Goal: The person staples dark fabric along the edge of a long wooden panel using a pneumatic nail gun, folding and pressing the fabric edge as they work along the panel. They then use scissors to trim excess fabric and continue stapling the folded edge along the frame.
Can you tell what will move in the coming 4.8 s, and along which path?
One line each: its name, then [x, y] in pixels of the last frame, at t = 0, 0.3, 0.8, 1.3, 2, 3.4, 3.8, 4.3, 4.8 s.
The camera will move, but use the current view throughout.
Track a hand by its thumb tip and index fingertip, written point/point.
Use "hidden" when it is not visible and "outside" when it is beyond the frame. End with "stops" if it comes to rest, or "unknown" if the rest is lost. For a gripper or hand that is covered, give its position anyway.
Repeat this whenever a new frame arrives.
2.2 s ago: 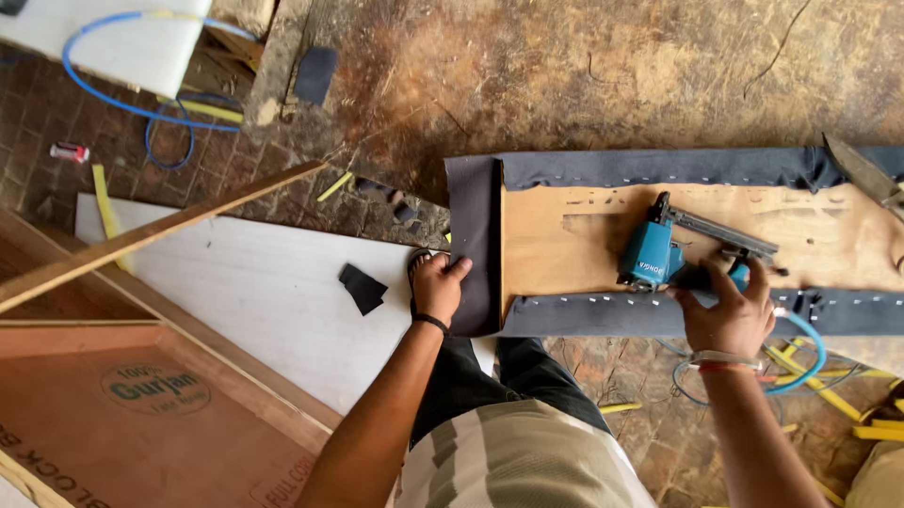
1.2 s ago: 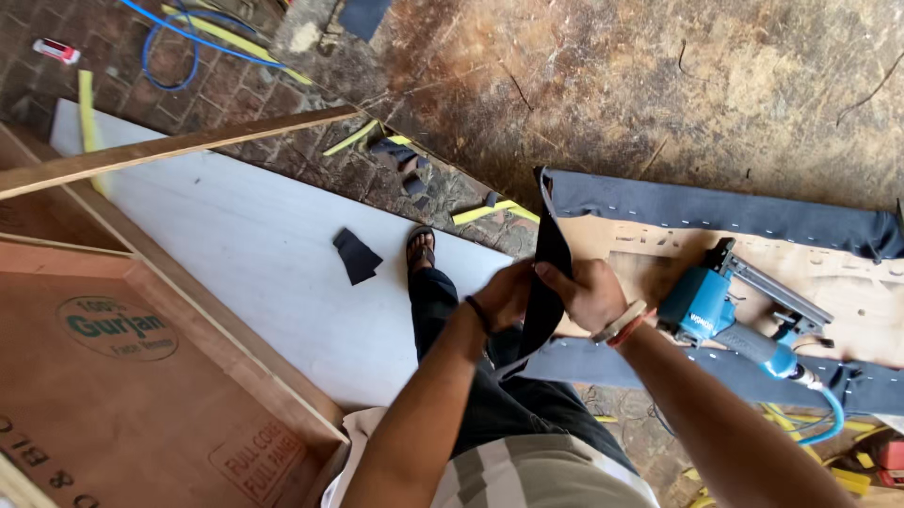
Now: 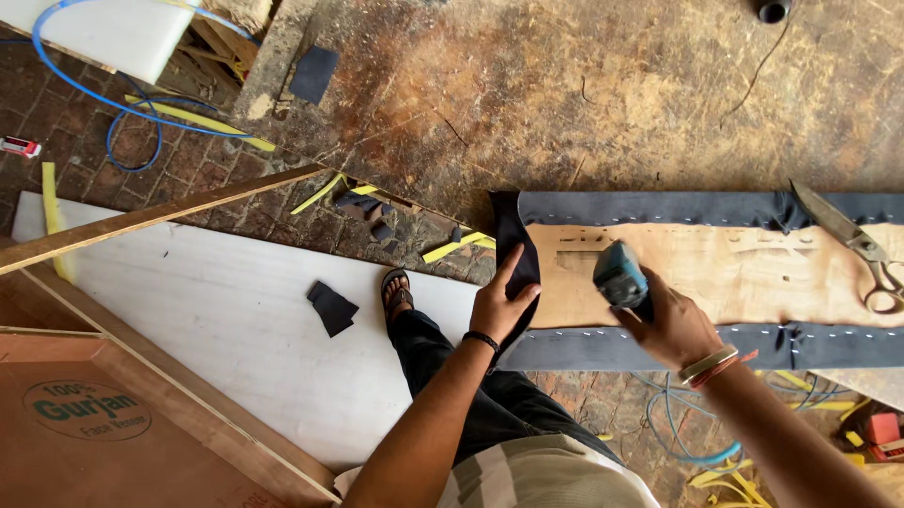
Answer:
teal pneumatic staple gun: [626, 281] [568, 278] [667, 242] [677, 263] [677, 263] [677, 263] [677, 263] [677, 263] [674, 247]
long wooden panel edged with dark fabric: [706, 278] [699, 276] [701, 254] [689, 244] [673, 239] [671, 245] [670, 246] [683, 250] [698, 245]
left hand: [541, 289]/[520, 245] [550, 292]/[524, 242] [541, 257]/[506, 210] [499, 321]/[506, 308] [505, 304]/[506, 306] [486, 288]/[508, 281] [492, 282]/[521, 274] [525, 311]/[513, 285] [535, 306]/[519, 276]
right hand: [620, 315]/[640, 274] [572, 304]/[592, 299] [650, 274]/[674, 234] [516, 300]/[493, 295] [498, 296]/[490, 294] [524, 306]/[544, 325] [532, 318]/[550, 334] [573, 302]/[579, 290] [663, 279]/[706, 232]

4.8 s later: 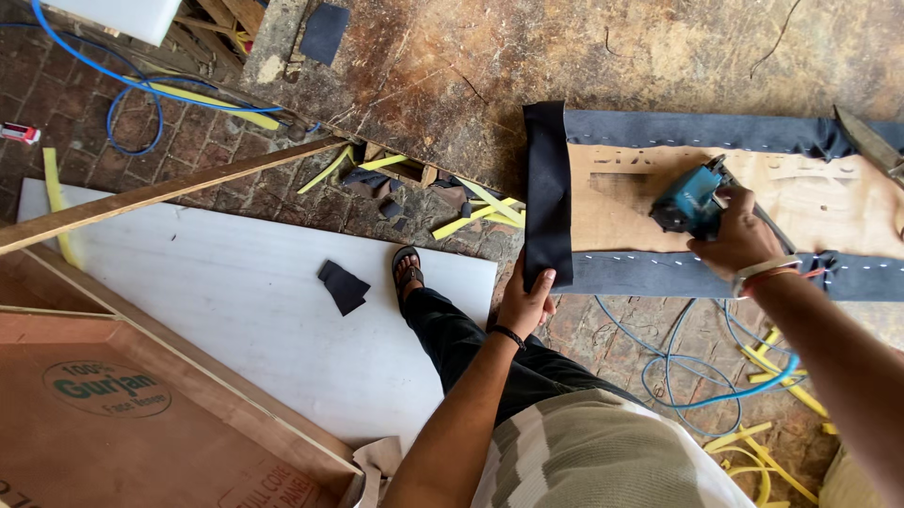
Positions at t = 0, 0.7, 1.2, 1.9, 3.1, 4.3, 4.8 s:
teal pneumatic staple gun: [699, 205] [581, 273] [619, 229] [580, 232] [736, 236] [744, 248] [744, 248]
long wooden panel edged with dark fabric: [723, 203] [705, 196] [718, 199] [732, 201] [720, 295] [704, 297] [704, 301]
left hand: [553, 272]/[536, 243] [565, 271]/[542, 238] [547, 241]/[549, 221] [579, 275]/[524, 207] [536, 286]/[534, 276] [521, 245]/[526, 238] [513, 223]/[545, 221]
right hand: [685, 241]/[730, 191] [611, 298]/[623, 291] [637, 256]/[658, 258] [600, 255]/[619, 254] [699, 260]/[732, 221] [523, 264]/[520, 239] [554, 241]/[567, 251]

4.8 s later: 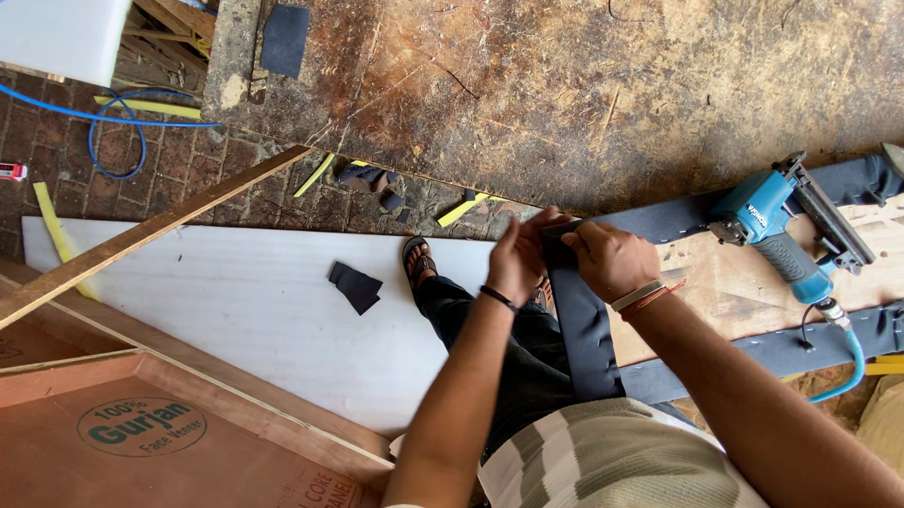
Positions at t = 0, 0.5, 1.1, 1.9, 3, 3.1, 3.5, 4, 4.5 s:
teal pneumatic staple gun: [781, 226] [781, 226] [781, 226] [627, 219] [609, 269] [630, 260] [719, 254] [688, 275] [680, 326]
long wooden panel edged with dark fabric: [737, 285] [738, 276] [813, 265] [786, 270] [796, 259] [790, 258] [797, 218] [865, 203] [701, 123]
left hand: [521, 217]/[555, 209] [552, 233]/[566, 220] [567, 227]/[549, 218] [582, 210]/[556, 203] [580, 200]/[557, 195] [575, 205]/[549, 197] [572, 266]/[571, 257] [521, 205]/[522, 188] [450, 77]/[456, 72]
right hand: [567, 234]/[582, 242] [571, 232]/[581, 234] [593, 219]/[597, 222] [657, 247]/[659, 234] [649, 295]/[652, 290] [653, 294]/[662, 284] [696, 293]/[706, 303] [651, 303]/[667, 302] [630, 336]/[651, 334]

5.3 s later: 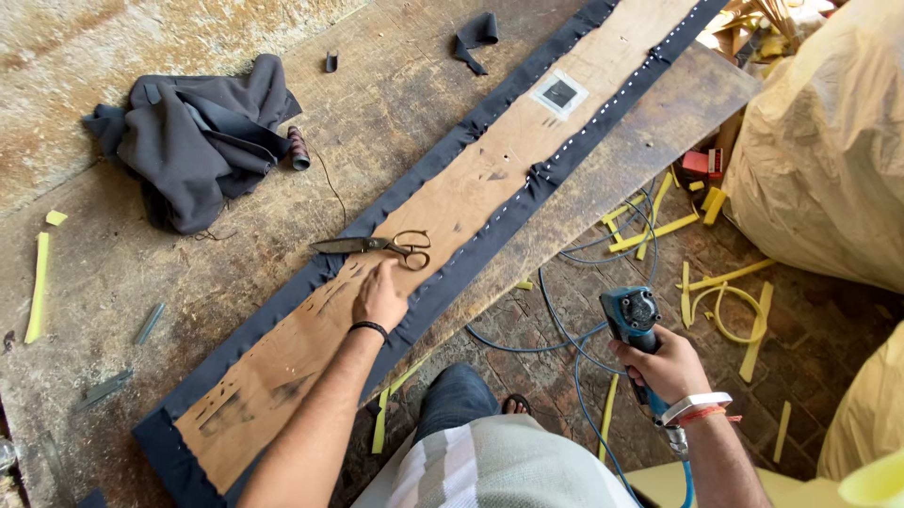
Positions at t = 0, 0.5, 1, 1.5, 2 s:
teal pneumatic staple gun: [634, 325] [587, 255] [597, 261] [627, 271] [638, 220]
long wooden panel edged with dark fabric: [449, 219] [449, 219] [449, 219] [511, 200] [539, 196]
large metal scissors: [376, 246] [386, 224] [385, 131] stops
left hand: [404, 289]/[395, 260] [376, 243]/[391, 226] [410, 159]/[411, 139] [458, 180]/[430, 180] [523, 217]/[487, 203]
right hand: [612, 349]/[622, 349] [569, 280]/[588, 281] [575, 280]/[587, 291] [605, 286]/[610, 297] [615, 220]/[619, 226]

